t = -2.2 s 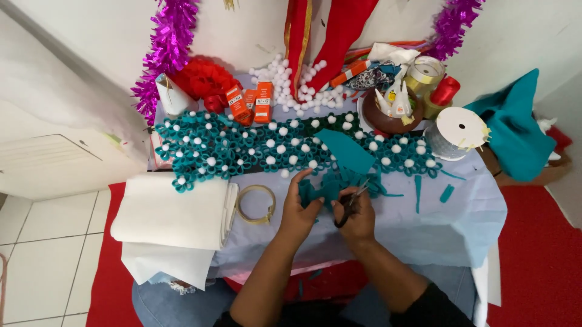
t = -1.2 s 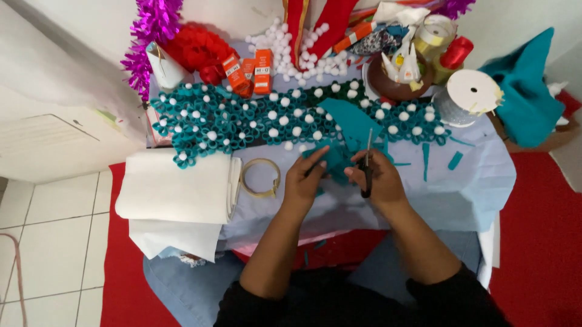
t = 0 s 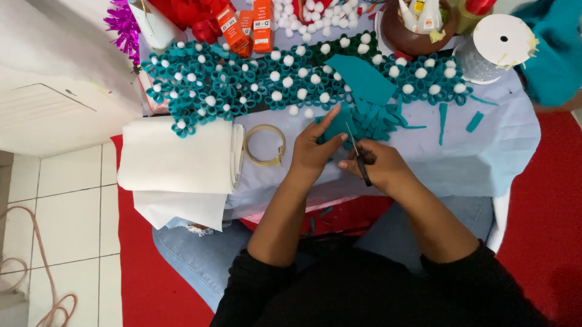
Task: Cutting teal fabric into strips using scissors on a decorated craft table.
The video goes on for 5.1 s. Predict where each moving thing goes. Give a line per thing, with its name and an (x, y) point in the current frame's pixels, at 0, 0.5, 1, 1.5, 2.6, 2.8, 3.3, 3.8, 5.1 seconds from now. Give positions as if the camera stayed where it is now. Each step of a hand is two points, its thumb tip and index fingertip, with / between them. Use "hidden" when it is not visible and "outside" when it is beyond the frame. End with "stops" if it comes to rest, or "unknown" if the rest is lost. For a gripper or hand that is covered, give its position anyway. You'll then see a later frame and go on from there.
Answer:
black-handled scissors: (358, 155) (358, 153) (358, 151) (356, 146) (365, 155) (360, 159) (355, 153) (355, 152) (356, 140)
right hand: (338, 164)/(349, 161) (340, 162)/(349, 159) (340, 160)/(350, 154) (339, 157)/(348, 146) (347, 163)/(358, 157) (343, 166)/(357, 154) (337, 158)/(350, 154) (337, 161)/(350, 156) (346, 153)/(356, 142)

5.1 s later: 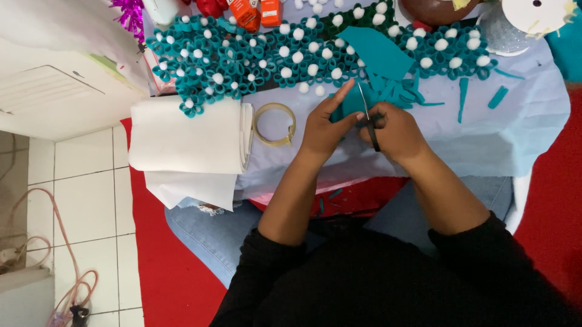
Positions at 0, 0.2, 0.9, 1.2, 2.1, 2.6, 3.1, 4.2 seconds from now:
black-handled scissors: (368, 119) (370, 119) (387, 122) (375, 136) (404, 143) (387, 127) (368, 129) (370, 126)
left hand: (362, 113)/(350, 80) (362, 114)/(350, 80) (352, 107)/(352, 93) (347, 105)/(336, 83) (348, 105)/(348, 85) (351, 105)/(345, 81) (354, 103)/(340, 76) (354, 105)/(339, 77)
right hand: (357, 133)/(368, 121) (360, 134)/(370, 123) (365, 132)/(370, 124) (357, 143)/(367, 139) (379, 142)/(385, 130) (364, 138)/(373, 134) (349, 138)/(360, 135) (349, 135)/(362, 135)

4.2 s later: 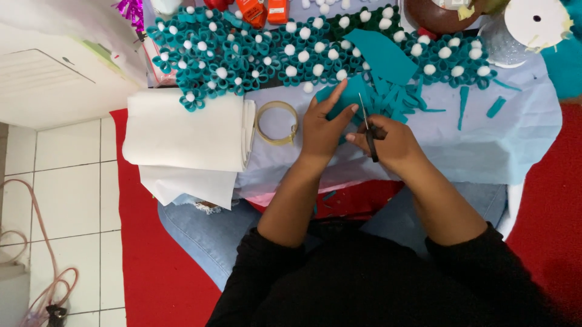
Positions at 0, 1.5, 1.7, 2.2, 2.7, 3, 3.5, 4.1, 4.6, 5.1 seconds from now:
black-handled scissors: (367, 129) (368, 124) (369, 123) (371, 119) (376, 122) (392, 117) (390, 119) (380, 137) (369, 131) (368, 131)
left hand: (354, 107)/(339, 78) (357, 110)/(346, 81) (357, 108)/(345, 80) (362, 114)/(354, 85) (360, 113)/(353, 84) (355, 106)/(348, 79) stops
right hand: (347, 136)/(359, 137) (351, 132)/(359, 128) (354, 133)/(361, 129) (354, 131)/(366, 121) (362, 134)/(368, 129) (370, 127)/(385, 119) (378, 115)/(378, 126) (362, 147)/(371, 140) (351, 139)/(361, 138) (348, 136)/(360, 139)

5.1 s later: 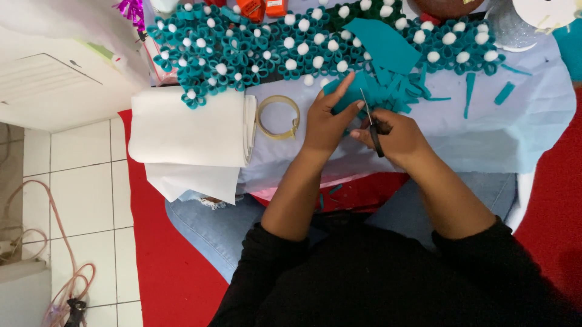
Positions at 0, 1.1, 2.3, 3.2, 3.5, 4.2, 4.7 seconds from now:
black-handled scissors: (371, 124) (372, 116) (398, 111) (412, 108) (402, 112) (405, 117) (381, 131)
left hand: (358, 102)/(347, 73) (362, 104)/(351, 75) (359, 102)/(356, 76) (350, 95)/(359, 85) (350, 93)/(360, 85) (350, 99)/(343, 69) (351, 100)/(342, 73)
right hand: (350, 130)/(363, 132) (352, 129)/(363, 119) (378, 123)/(385, 120) (447, 94)/(392, 114) (422, 107)/(380, 113) (439, 102)/(387, 129) (362, 140)/(379, 127)

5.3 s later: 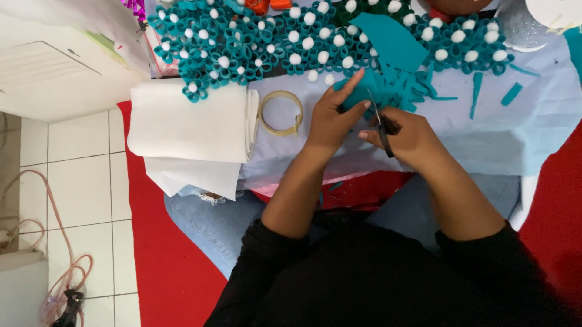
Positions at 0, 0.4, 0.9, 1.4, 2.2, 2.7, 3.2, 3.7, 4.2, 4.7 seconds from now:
black-handled scissors: (380, 125) (379, 124) (379, 122) (377, 114) (376, 111) (379, 111) (412, 100) (425, 92) (396, 121) (379, 124)
small teal fabric piece: (359, 91) (359, 91) (359, 90) (361, 91) (361, 92) (363, 92) (368, 97) (378, 98) (364, 94) (359, 89)
left hand: (363, 102)/(355, 72) (363, 103)/(355, 72) (364, 102)/(356, 72) (367, 103)/(357, 69) (368, 103)/(360, 67) (368, 102)/(361, 67) (377, 111)/(354, 56) (369, 101)/(372, 78) (363, 101)/(361, 78) (359, 99)/(350, 72)
right hand: (357, 130)/(370, 128) (359, 132)/(370, 128) (362, 131)/(371, 128) (359, 124)/(368, 116) (359, 123)/(374, 111) (368, 119)/(374, 118) (385, 106)/(397, 90) (395, 94)/(410, 86) (374, 131)/(387, 125) (358, 132)/(372, 130)

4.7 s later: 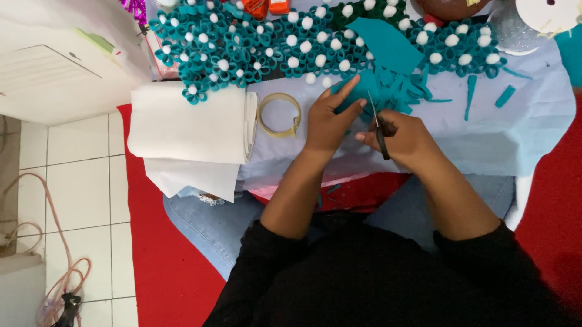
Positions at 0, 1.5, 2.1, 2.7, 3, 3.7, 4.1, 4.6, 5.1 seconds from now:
black-handled scissors: (377, 126) (375, 111) (378, 114) (375, 107) (374, 107) (378, 128) (372, 122) stops
right hand: (357, 134)/(371, 132) (357, 121)/(369, 114) (363, 123)/(369, 119) (360, 120)/(370, 111) (361, 121)/(374, 118) (361, 135)/(371, 131) (356, 131)/(365, 129) (356, 130)/(367, 127) (358, 131)/(367, 123)

